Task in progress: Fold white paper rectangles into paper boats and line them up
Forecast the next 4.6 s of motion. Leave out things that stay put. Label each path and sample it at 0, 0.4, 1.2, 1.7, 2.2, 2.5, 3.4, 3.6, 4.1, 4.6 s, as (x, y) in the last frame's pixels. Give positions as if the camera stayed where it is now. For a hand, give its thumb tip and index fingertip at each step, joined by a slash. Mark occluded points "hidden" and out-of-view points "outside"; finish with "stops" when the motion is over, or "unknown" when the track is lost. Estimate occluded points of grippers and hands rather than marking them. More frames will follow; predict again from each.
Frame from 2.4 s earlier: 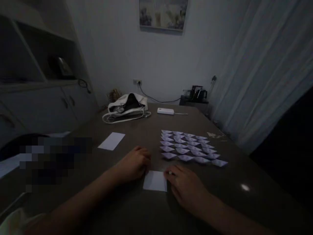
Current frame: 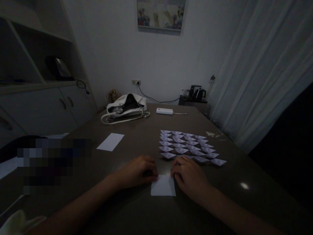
folded white paper: (163, 185) (164, 185) (162, 187) (162, 186) (160, 178) (160, 174) (162, 167) (161, 171) (161, 175) (162, 176)
left hand: (156, 179)/(157, 179) (157, 179)/(157, 179) (155, 179)/(157, 177) (156, 177)/(156, 175) (153, 169)/(152, 170) (153, 166)/(151, 168) (151, 157)/(155, 156) (154, 164)/(159, 162) (156, 172)/(160, 172) (161, 168)/(158, 168)
right hand: (177, 173)/(172, 177) (178, 172)/(175, 178) (166, 180)/(166, 177) (168, 178)/(166, 180) (169, 174)/(164, 171) (168, 177)/(164, 175) (171, 161)/(173, 166) (168, 164)/(171, 168) (166, 167)/(169, 171) (164, 172)/(166, 175)

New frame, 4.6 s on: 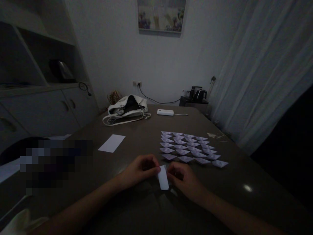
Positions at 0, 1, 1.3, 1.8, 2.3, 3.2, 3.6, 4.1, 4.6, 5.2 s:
folded white paper: (163, 178) (163, 178) (162, 178) (162, 179) (163, 175) (164, 178) (163, 184) (163, 176) stops
left hand: (162, 169)/(159, 170) (163, 168)/(159, 171) (163, 169)/(159, 170) (164, 170)/(161, 168) (163, 169)/(159, 171) (163, 173)/(159, 173) (164, 175)/(157, 178) (163, 170)/(159, 172) (163, 169)/(157, 173) (162, 168)/(158, 169)
right hand: (165, 174)/(167, 176) (162, 175)/(166, 178) (163, 176)/(166, 178) (164, 174)/(165, 178) (166, 172)/(167, 175) (166, 174)/(167, 178) (165, 179)/(168, 184) (167, 172)/(170, 177) stops

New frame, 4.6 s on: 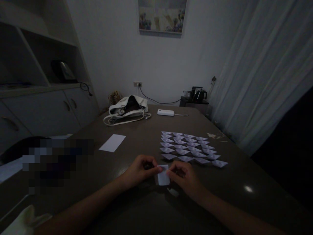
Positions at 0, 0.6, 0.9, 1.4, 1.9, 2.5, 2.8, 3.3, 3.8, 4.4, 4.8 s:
right hand: (166, 171)/(170, 177) (167, 171)/(170, 176) (167, 171)/(170, 176) (169, 170)/(171, 176) (169, 169)/(172, 175) (168, 168)/(167, 170) stops

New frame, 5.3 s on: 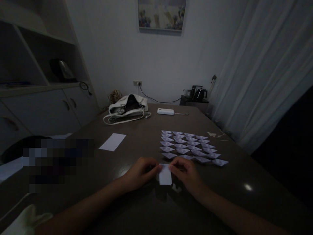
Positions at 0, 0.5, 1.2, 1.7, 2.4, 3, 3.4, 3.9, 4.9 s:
folded white paper: (165, 174) (164, 174) (164, 173) (164, 173) (164, 173) (165, 173) (164, 173) (164, 173) (161, 180)
left hand: (161, 167)/(156, 176) (162, 168)/(156, 177) (162, 169)/(157, 177) (162, 169)/(157, 177) (163, 170)/(156, 179) (163, 170)/(156, 179) (163, 171)/(156, 179) (163, 171)/(157, 179) (162, 174)/(159, 180)
right hand: (168, 166)/(171, 171) (168, 165)/(171, 170) (168, 165)/(171, 170) (168, 165)/(171, 170) (168, 165)/(171, 170) (168, 165)/(170, 169) (168, 164)/(171, 170) (168, 165)/(170, 169) (163, 178)/(171, 186)

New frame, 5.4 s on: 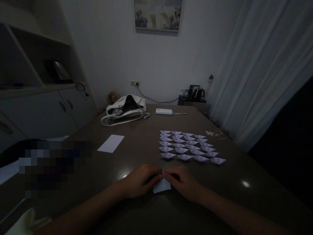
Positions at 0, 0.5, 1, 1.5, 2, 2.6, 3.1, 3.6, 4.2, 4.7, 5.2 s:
folded white paper: (162, 184) (160, 175) (153, 161) (153, 162) (155, 159) (154, 162) stops
left hand: (162, 178)/(160, 184) (159, 168)/(157, 174) (156, 152)/(153, 159) (154, 155)/(152, 162) (153, 151)/(150, 159) (155, 154)/(153, 163) (154, 154)/(153, 162) (153, 153)/(149, 164) (156, 155)/(157, 168) (156, 153)/(153, 168) (154, 152)/(149, 167)
right hand: (163, 174)/(170, 184) (160, 167)/(164, 176) (152, 152)/(153, 161) (152, 154)/(154, 162) (156, 152)/(157, 159) (153, 154)/(155, 160) (154, 154)/(154, 162) (155, 152)/(156, 164) (154, 154)/(155, 164) (154, 152)/(155, 164) (155, 152)/(158, 167)

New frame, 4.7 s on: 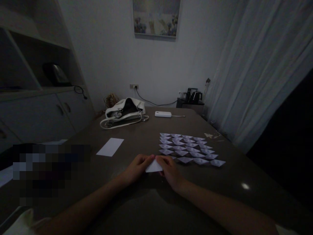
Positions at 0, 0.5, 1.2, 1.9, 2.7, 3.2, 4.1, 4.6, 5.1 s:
left hand: (157, 156)/(154, 171) (155, 155)/(150, 170) (153, 152)/(149, 167) (156, 157)/(149, 170) (155, 154)/(149, 169) (154, 153)/(148, 169) (158, 159)/(155, 177) (154, 151)/(148, 169) (154, 152)/(152, 167)
right hand: (155, 155)/(156, 167) (156, 155)/(159, 170) (155, 155)/(159, 169) (157, 154)/(160, 168) (154, 156)/(158, 171) (154, 157)/(159, 172) (155, 156)/(157, 168) (155, 156)/(157, 174) (153, 159)/(155, 172)

